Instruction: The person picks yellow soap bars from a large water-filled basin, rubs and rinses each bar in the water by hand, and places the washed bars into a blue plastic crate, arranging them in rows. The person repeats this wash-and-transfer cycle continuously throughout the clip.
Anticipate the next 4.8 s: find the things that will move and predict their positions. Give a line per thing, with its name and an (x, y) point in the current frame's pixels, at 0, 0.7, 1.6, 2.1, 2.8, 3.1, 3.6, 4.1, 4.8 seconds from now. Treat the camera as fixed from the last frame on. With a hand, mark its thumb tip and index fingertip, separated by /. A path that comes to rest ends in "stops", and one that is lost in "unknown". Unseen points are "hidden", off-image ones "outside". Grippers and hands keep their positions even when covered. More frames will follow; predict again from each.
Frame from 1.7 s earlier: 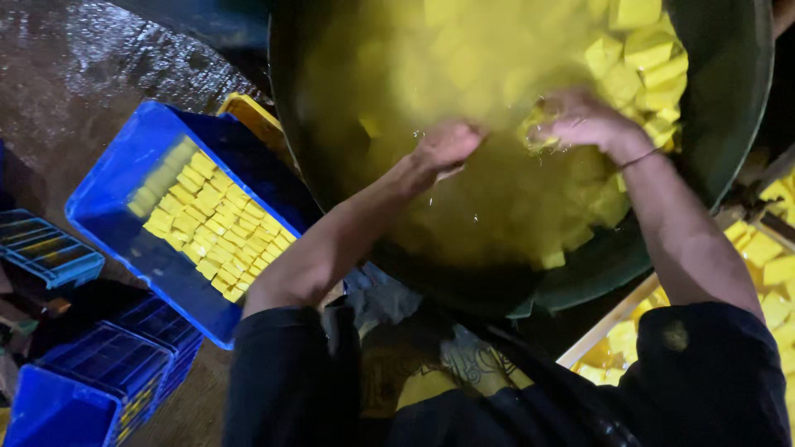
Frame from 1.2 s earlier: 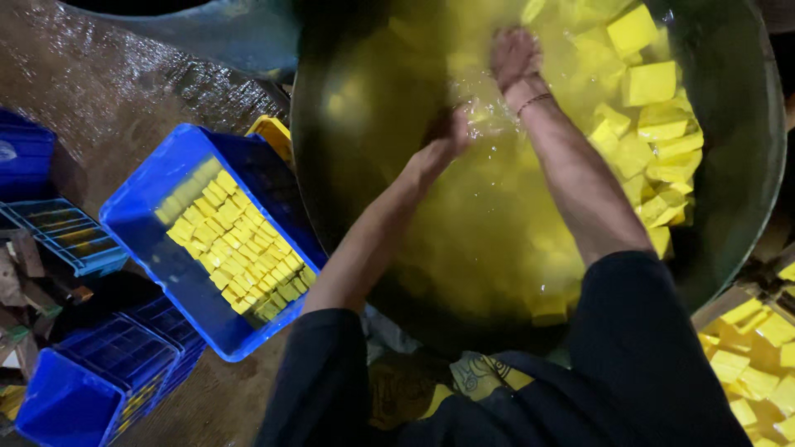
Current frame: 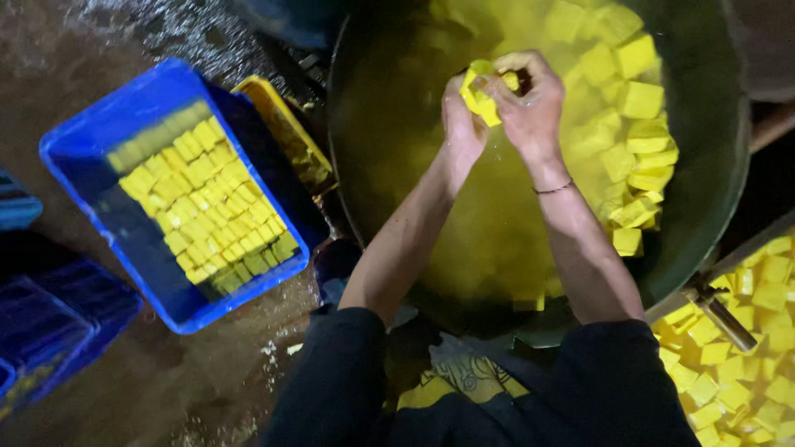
stack of yellow soap bars: (484, 93) (385, 54) (312, 99) (254, 153) hidden hidden hidden hidden hidden
left hand: (468, 69)/(485, 64) (344, 42)/(377, 14) (279, 94)/(302, 69) (255, 141)/(275, 122) (187, 123)/(198, 129) (207, 144)/(213, 154) (269, 86)/(259, 67) (423, 86)/(420, 85) (416, 43)/(423, 32)
right hand: (484, 75)/(498, 68) (438, 15)/outside (388, 116)/(379, 89) (222, 171)/(210, 129) (152, 131)/(163, 105) (163, 135)/(188, 118) (418, 113)/(431, 87) (447, 101)/(448, 100) (473, 20)/outside

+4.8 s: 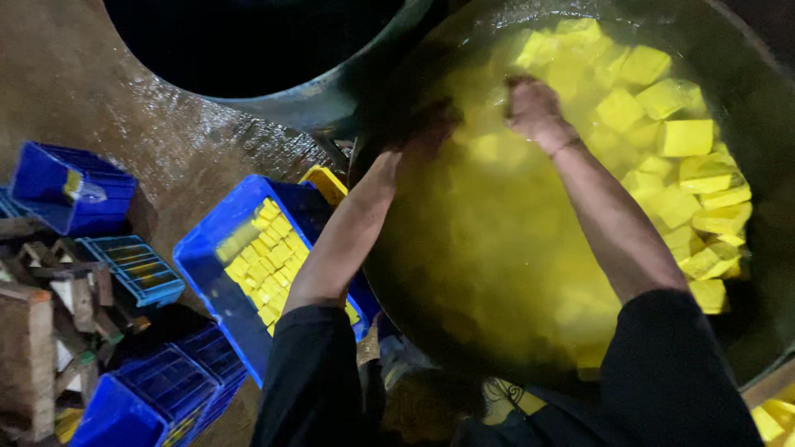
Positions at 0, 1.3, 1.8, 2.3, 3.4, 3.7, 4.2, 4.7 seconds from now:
stack of yellow soap bars: hidden (438, 128) (402, 150) (336, 194) hidden hidden hidden hidden
handful of yellow soap bars: hidden hidden hidden (407, 210) (232, 241) hidden hidden hidden
left hand: (452, 117)/(458, 104) (402, 127)/(422, 96) (366, 159)/(385, 123) (312, 202)/(324, 169) (280, 250)/(279, 249) (293, 273)/(278, 262) (275, 230)/(239, 229) (517, 293)/(534, 277)
right hand: (499, 92)/(488, 73) (502, 40)/(495, 1) (445, 155)/(431, 142) (406, 215)/(396, 196) (219, 241)/(232, 238) (234, 260)/(252, 249) (304, 299)/(300, 270) (577, 312)/(587, 303)

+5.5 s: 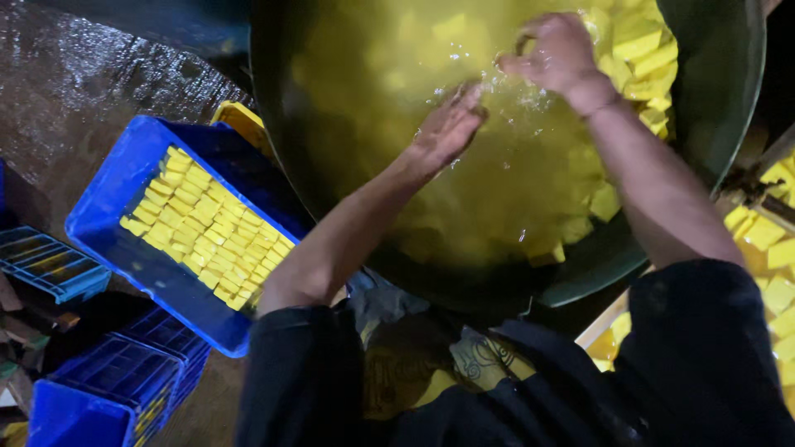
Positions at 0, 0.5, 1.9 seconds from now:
stack of yellow soap bars: hidden (462, 89) (355, 60)
left hand: (477, 116)/(478, 103) (466, 83)/(474, 57) (303, 55)/(329, 24)
right hand: (503, 65)/(510, 51) (495, 43)/(487, 30) (521, 101)/(513, 86)

